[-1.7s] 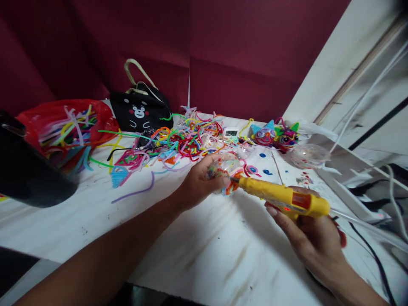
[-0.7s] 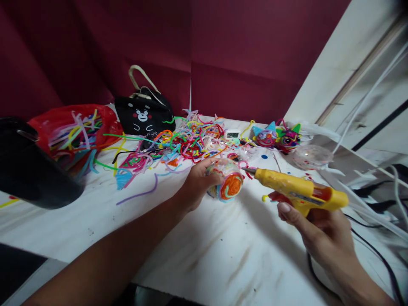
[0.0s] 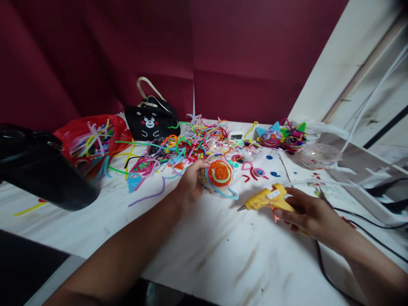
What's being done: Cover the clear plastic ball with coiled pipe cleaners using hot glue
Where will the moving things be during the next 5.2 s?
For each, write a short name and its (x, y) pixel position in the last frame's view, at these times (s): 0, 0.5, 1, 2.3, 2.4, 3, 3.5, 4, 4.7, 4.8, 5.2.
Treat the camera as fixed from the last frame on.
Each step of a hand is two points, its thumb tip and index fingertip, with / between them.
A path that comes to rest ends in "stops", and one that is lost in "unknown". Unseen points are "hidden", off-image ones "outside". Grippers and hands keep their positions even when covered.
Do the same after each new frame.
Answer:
clear plastic ball with coiled pipe cleaners: (217, 175) (218, 176) (224, 182) (225, 184) (225, 184) (226, 187) (224, 187) (219, 179) (227, 172) stops
yellow hot glue gun: (271, 200) (265, 207) (258, 215) stops
left hand: (210, 164)/(215, 164) (211, 166)/(215, 164) (224, 178)/(227, 164) (230, 187)/(233, 170) (230, 188)/(233, 170) (230, 186)/(233, 173) (228, 184)/(232, 173) (218, 168)/(224, 167) (232, 173)/(234, 165) stops
right hand: (274, 208)/(275, 192) (272, 211)/(271, 199) (243, 191)/(243, 180) (235, 180)/(236, 175) (235, 181)/(236, 175) (236, 181)/(237, 177) (232, 181)/(235, 176) (223, 194)/(221, 167) (229, 181)/(233, 160) stops

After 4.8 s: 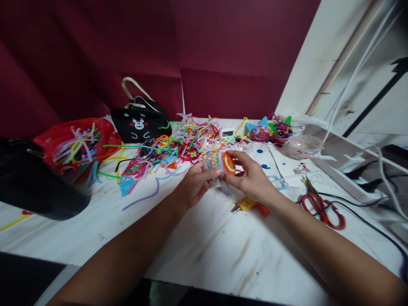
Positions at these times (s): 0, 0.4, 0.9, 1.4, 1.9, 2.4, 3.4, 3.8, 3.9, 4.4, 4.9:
clear plastic ball with coiled pipe cleaners: (219, 167) (219, 167) (219, 167) (218, 167) (217, 169) (214, 171) (212, 166) (214, 164) (214, 164) (212, 163) (211, 163)
yellow hot glue gun: (250, 205) (250, 205) (250, 205) (250, 205) (250, 205) (250, 205) (250, 205) (250, 205) (250, 205) (257, 200) (269, 168)
left hand: (224, 171)/(224, 160) (225, 170)/(222, 161) (224, 170)/(223, 161) (223, 169)/(223, 160) (223, 170)/(223, 161) (220, 169)/(221, 161) (211, 161)/(210, 157) (211, 160)/(211, 152) (212, 161)/(211, 153) (210, 160)/(208, 156) (208, 159)/(206, 154)
right hand: (221, 175)/(224, 155) (222, 177)/(223, 154) (221, 177)/(224, 153) (221, 177)/(223, 154) (222, 179)/(215, 160) (221, 179)/(214, 164) (269, 184)/(264, 175) (290, 210)/(283, 202) (282, 211)/(275, 203) (271, 210)/(274, 211) (282, 189)/(280, 182)

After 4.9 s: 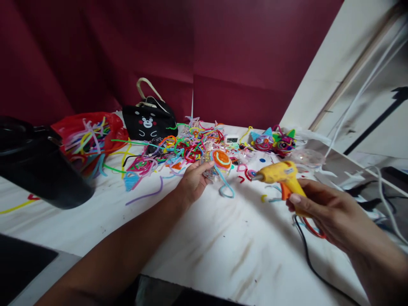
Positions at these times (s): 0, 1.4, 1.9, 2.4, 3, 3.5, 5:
clear plastic ball with coiled pipe cleaners: (217, 167) (229, 174) (230, 173) (230, 173) (229, 171) (230, 173) (231, 175)
yellow hot glue gun: (281, 175) hidden hidden (261, 196) (263, 194) (260, 195) hidden
left hand: (215, 162)/(214, 157) (229, 172)/(230, 167) (228, 170)/(229, 166) (227, 170)/(228, 166) (225, 168)/(225, 165) (228, 170)/(228, 166) (228, 172)/(229, 167)

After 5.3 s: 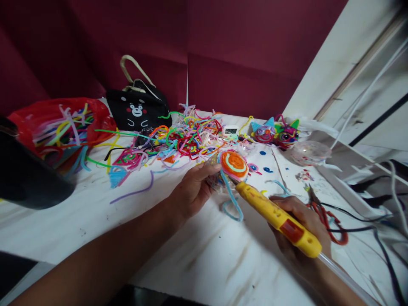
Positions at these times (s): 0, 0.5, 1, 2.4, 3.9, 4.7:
yellow hot glue gun: (278, 218) (282, 219) (284, 220) (286, 216) stops
left hand: (224, 167)/(224, 164) (219, 164)/(219, 160) (216, 161)/(217, 158) (224, 169)/(226, 164) (223, 169)/(223, 166) (226, 169)/(224, 168)
right hand: (269, 217)/(268, 209) (272, 217)/(269, 209) (274, 218)/(271, 210) (271, 218)/(276, 207) stops

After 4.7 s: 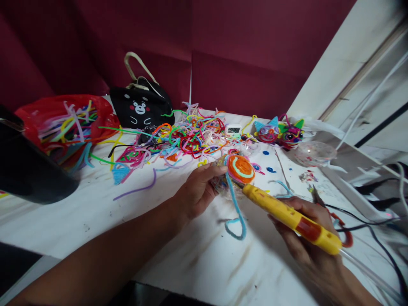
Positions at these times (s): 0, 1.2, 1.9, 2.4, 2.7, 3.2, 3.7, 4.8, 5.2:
clear plastic ball with coiled pipe cleaners: (235, 173) (228, 166) (215, 161) (219, 163) (221, 166) (228, 169) (231, 173) (238, 171) (238, 170)
yellow hot glue gun: (291, 218) (299, 214) (255, 204) (242, 207) stops
left hand: (230, 168)/(228, 166) (219, 159)/(218, 157) (217, 156)/(214, 151) (226, 160)/(219, 151) (225, 161)/(222, 157) (225, 163)/(225, 161) (224, 163)/(230, 159) (234, 161)/(242, 157) (251, 186)/(246, 157)
right hand: (276, 222)/(280, 208) (280, 219)/(287, 203) (259, 213)/(263, 208) (227, 189)/(231, 187) (234, 184)/(236, 186) (235, 185)/(244, 187) (242, 188)/(253, 181) (243, 186)/(248, 166) (244, 184)/(247, 169)

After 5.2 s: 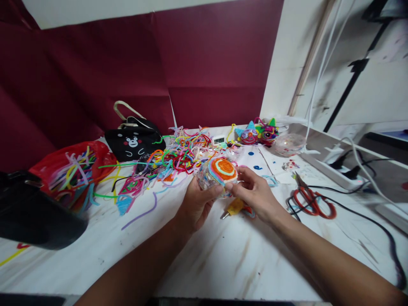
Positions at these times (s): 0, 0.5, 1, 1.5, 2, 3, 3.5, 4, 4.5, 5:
clear plastic ball with coiled pipe cleaners: (218, 176) (219, 176) (214, 175) (210, 171) (207, 170) (202, 168) (190, 163) (204, 170) (217, 177) (219, 179)
yellow hot glue gun: (237, 207) (237, 207) (237, 207) (237, 207) (247, 201) (252, 193) (263, 188) (269, 181) (275, 180) (273, 190)
left hand: (226, 186)/(221, 165) (224, 182)/(218, 168) (215, 177)/(212, 169) (212, 174)/(208, 177) (204, 171)/(201, 170) (201, 170)/(197, 169) (187, 163)/(184, 163) (202, 171)/(198, 171) (215, 179)/(214, 171) (217, 182)/(218, 176)
right hand: (224, 186)/(229, 173) (223, 186)/(230, 173) (226, 186)/(233, 174) (227, 194)/(226, 190) (254, 194)/(251, 192) (267, 202)/(260, 195) (279, 201)/(271, 188) (276, 200)/(270, 190) (261, 197)/(267, 184) (263, 201)/(267, 188)

